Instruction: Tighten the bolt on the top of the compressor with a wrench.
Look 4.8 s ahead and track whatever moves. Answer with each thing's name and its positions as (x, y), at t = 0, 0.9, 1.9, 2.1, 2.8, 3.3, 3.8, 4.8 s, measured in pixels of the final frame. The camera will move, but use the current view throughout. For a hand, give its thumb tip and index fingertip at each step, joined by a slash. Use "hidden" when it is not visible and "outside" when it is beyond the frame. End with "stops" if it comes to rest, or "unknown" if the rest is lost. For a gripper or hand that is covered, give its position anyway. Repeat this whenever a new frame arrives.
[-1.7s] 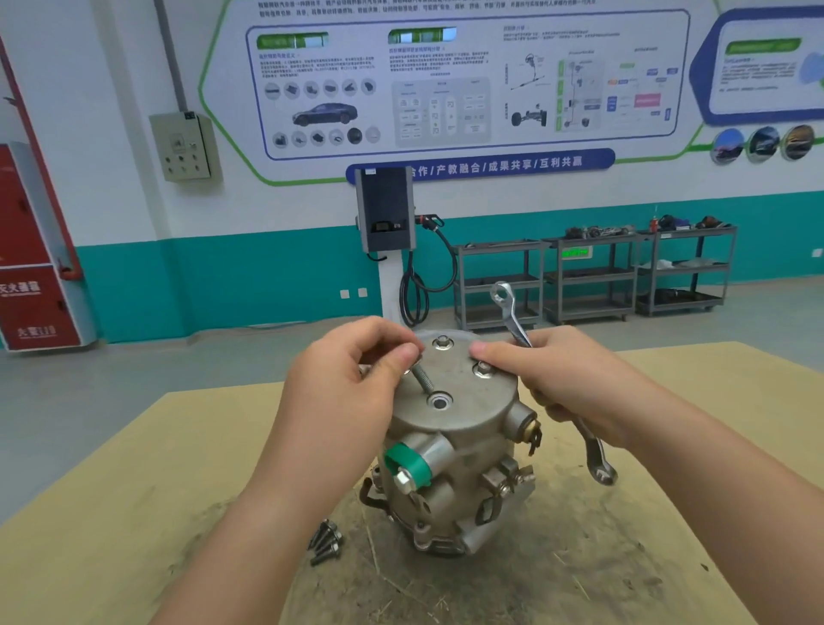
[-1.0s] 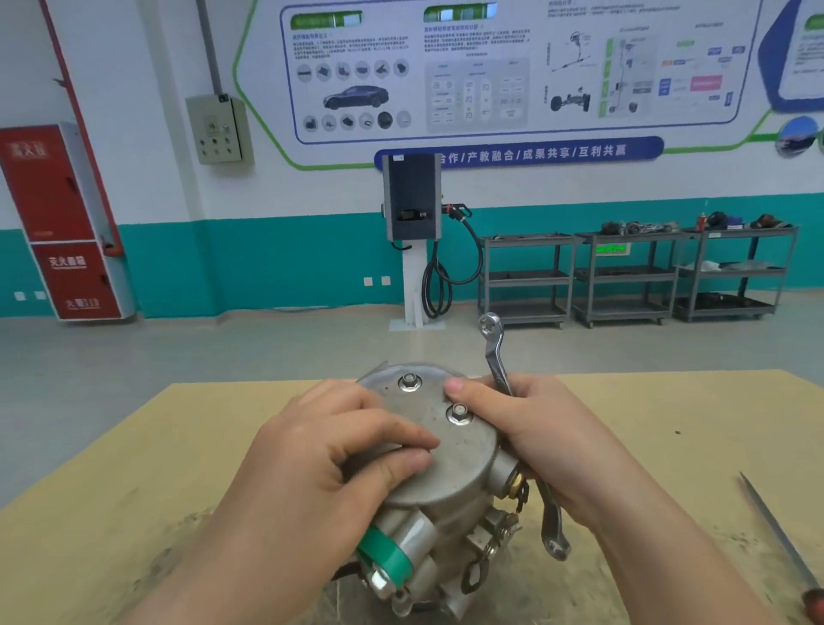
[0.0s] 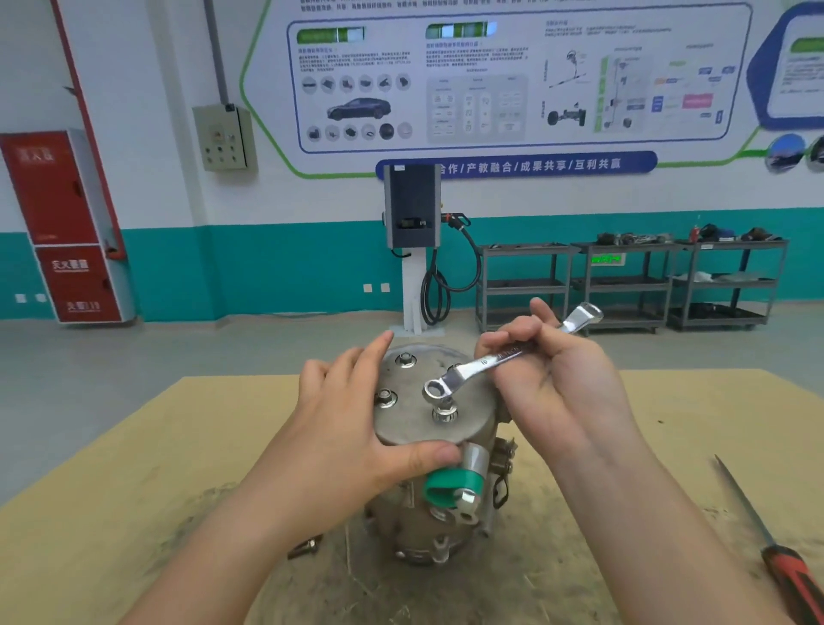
metal compressor: (431, 470) (416, 469) (435, 456) (445, 454) (437, 455) stops
silver ring wrench: (515, 352) (555, 360) (624, 426) (590, 490) (467, 323) (576, 492) (447, 324) (447, 323)
long hex bolt: (444, 411) (444, 411) (473, 394) (476, 397) (484, 386) (439, 402) (480, 388) (482, 389)
left hand: (466, 471)/(398, 312) (421, 491)/(371, 362) (459, 539)/(386, 422) (466, 533)/(382, 414) (456, 533)/(376, 415) (461, 536)/(375, 412) (456, 534)/(376, 416) (454, 535)/(374, 414)
right hand: (514, 320)/(527, 293) (560, 328)/(564, 325) (613, 401)/(631, 391) (541, 439)/(529, 446) (442, 316)/(452, 316) (510, 538)/(544, 508) (418, 320)/(424, 326) (416, 309)/(416, 316)

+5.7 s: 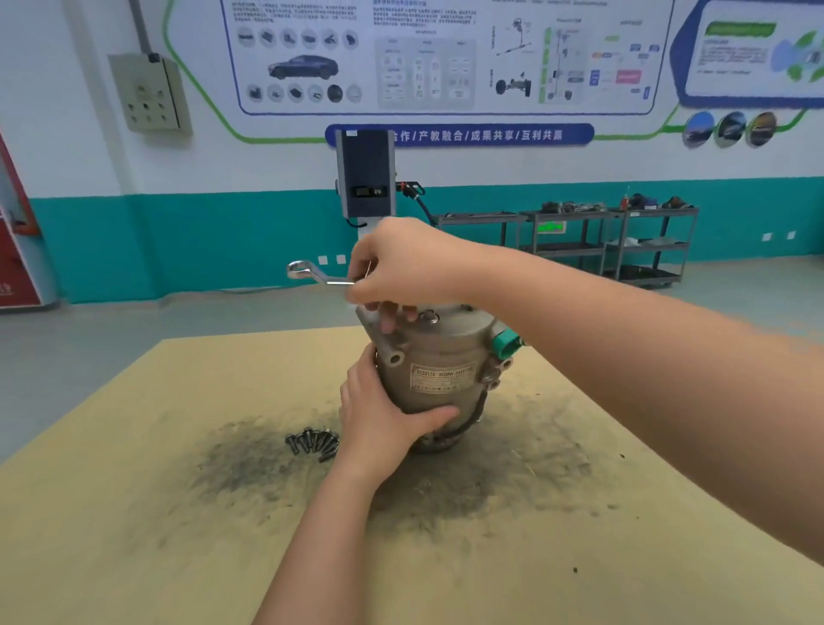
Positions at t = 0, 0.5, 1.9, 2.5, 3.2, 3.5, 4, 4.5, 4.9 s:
metal compressor: (435, 367) (440, 357) (446, 358) (438, 381) (456, 357) (435, 363) (454, 355) (441, 372) (460, 356)
silver ring wrench: (360, 283) (515, 261) (521, 264) (401, 334) (593, 322) (454, 336) (541, 275) (403, 314) (509, 269)
long hex bolt: (476, 302) (473, 300) (476, 300) (484, 300) (495, 300) (496, 301) (496, 302) (500, 301) (503, 300)
left hand: (457, 410)/(384, 344) (461, 408)/(384, 341) (459, 410)/(385, 340) (459, 412)/(387, 346) (474, 405)/(389, 329) (474, 406)/(393, 342) (475, 400)/(381, 330) (473, 400)/(386, 334) (474, 398)/(389, 327)
right hand: (355, 288)/(356, 293) (506, 245)/(500, 244) (508, 259)/(498, 257) (383, 340)/(396, 327) (596, 307)/(602, 301) (413, 331)/(443, 335) (528, 262)/(529, 255) (399, 290)/(393, 296) (506, 271)/(502, 267)

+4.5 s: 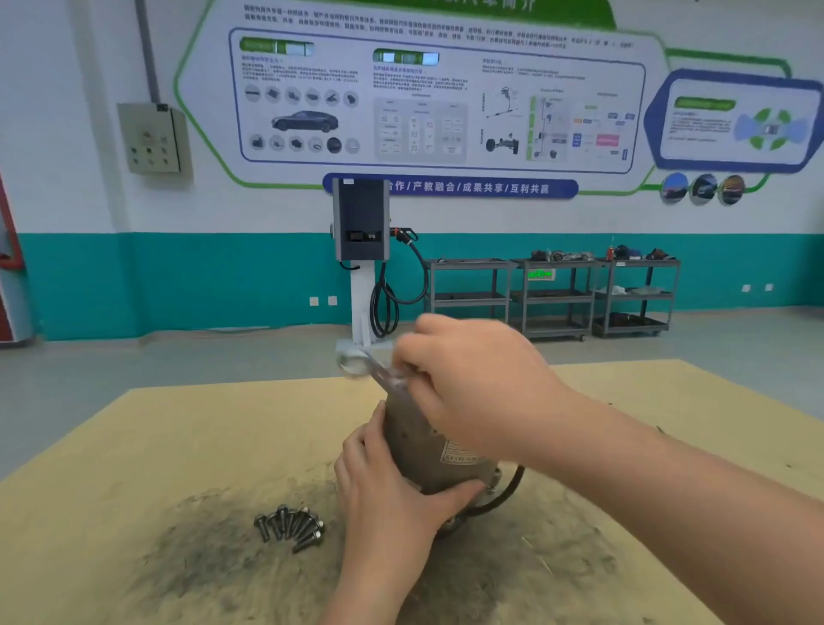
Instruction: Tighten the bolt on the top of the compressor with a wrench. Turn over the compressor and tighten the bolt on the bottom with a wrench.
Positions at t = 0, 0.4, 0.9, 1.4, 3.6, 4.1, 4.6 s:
metal compressor: (440, 445) (462, 425) (439, 428) (460, 427) hidden hidden hidden
silver ring wrench: (399, 381) (514, 325) (480, 418) (458, 310) (649, 503) stops
right hand: (395, 354)/(388, 359) (511, 327)/(506, 324) (456, 416)/(438, 408) (428, 303)/(435, 310) unknown

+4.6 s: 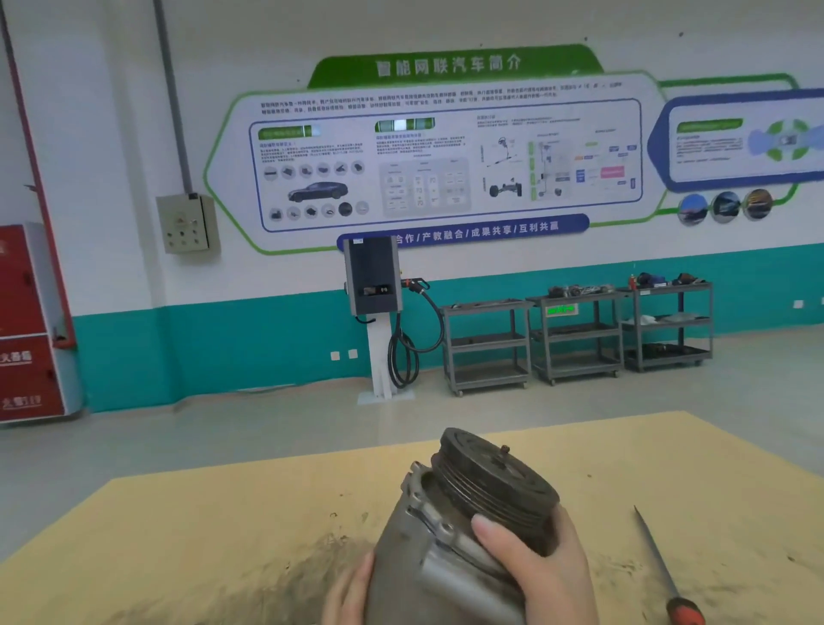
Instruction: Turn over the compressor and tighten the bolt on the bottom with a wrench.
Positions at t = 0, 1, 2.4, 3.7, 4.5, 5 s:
silver ring wrench: outside outside outside outside outside (501, 515)

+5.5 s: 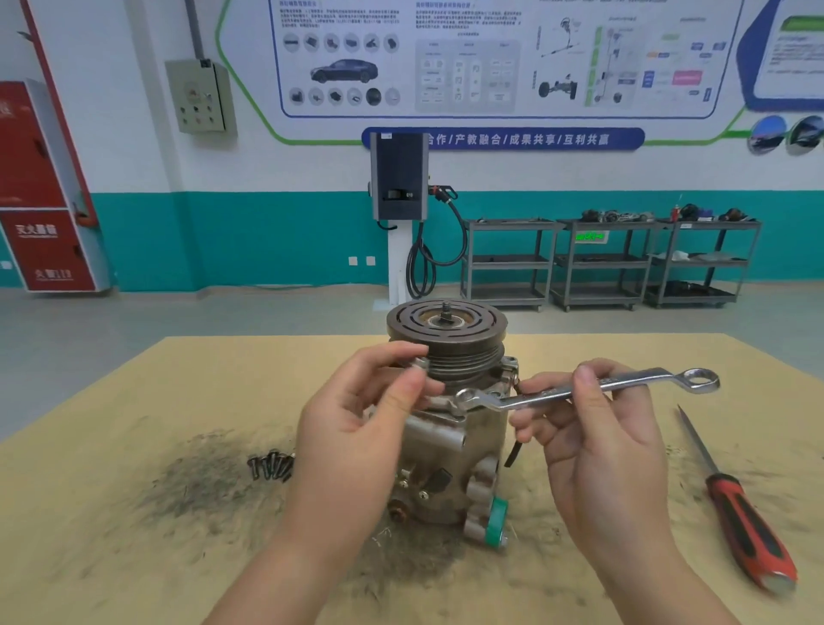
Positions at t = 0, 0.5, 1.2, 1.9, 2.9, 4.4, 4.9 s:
silver ring wrench: (586, 388) (596, 403) (596, 398) (599, 373) (447, 474) (666, 392) (637, 412)
short hex bolt: (420, 366) (474, 389) (483, 405) (472, 408) (472, 408) (472, 408) (483, 403)
left hand: (419, 370)/(430, 349) (464, 387)/(457, 387) (447, 395)/(456, 395) (475, 427)/(389, 350) (449, 423)/(372, 364) (490, 441)/(388, 364) (489, 445)/(388, 364)
right hand: (584, 370)/(574, 372) (587, 382)/(586, 385) (577, 375)/(582, 375) (574, 352)/(589, 335) (441, 399)/(432, 383) (627, 353)/(598, 352) (617, 364)/(584, 362)

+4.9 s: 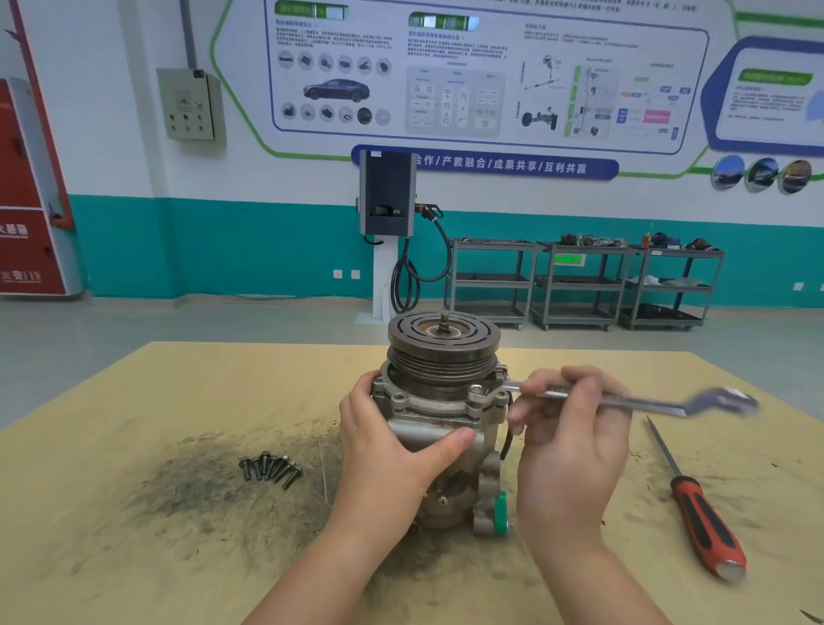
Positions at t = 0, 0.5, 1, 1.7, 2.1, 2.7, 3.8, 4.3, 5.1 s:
silver ring wrench: (605, 399) (611, 379) (588, 434) (566, 373) (481, 503) (521, 418) (510, 413) stops
short hex bolt: (475, 397) (475, 398) (479, 394) (476, 399) (481, 399) (494, 399) stops
short hex bolt: hidden hidden hidden hidden hidden (330, 418) (402, 392) stops
left hand: (477, 439)/(385, 366) (473, 435)/(384, 364) (476, 437)/(386, 364) (473, 436)/(385, 360) (319, 382)/(334, 384) (329, 404)/(332, 407) (404, 388)/(404, 384) (401, 385)/(404, 381) (322, 349)/(336, 359)
right hand: (590, 367)/(562, 363) (584, 355)/(573, 346) (525, 386)/(518, 382) (556, 358)/(555, 350) (449, 433)/(439, 419) (494, 387)/(499, 350) (471, 394)/(495, 345) stops

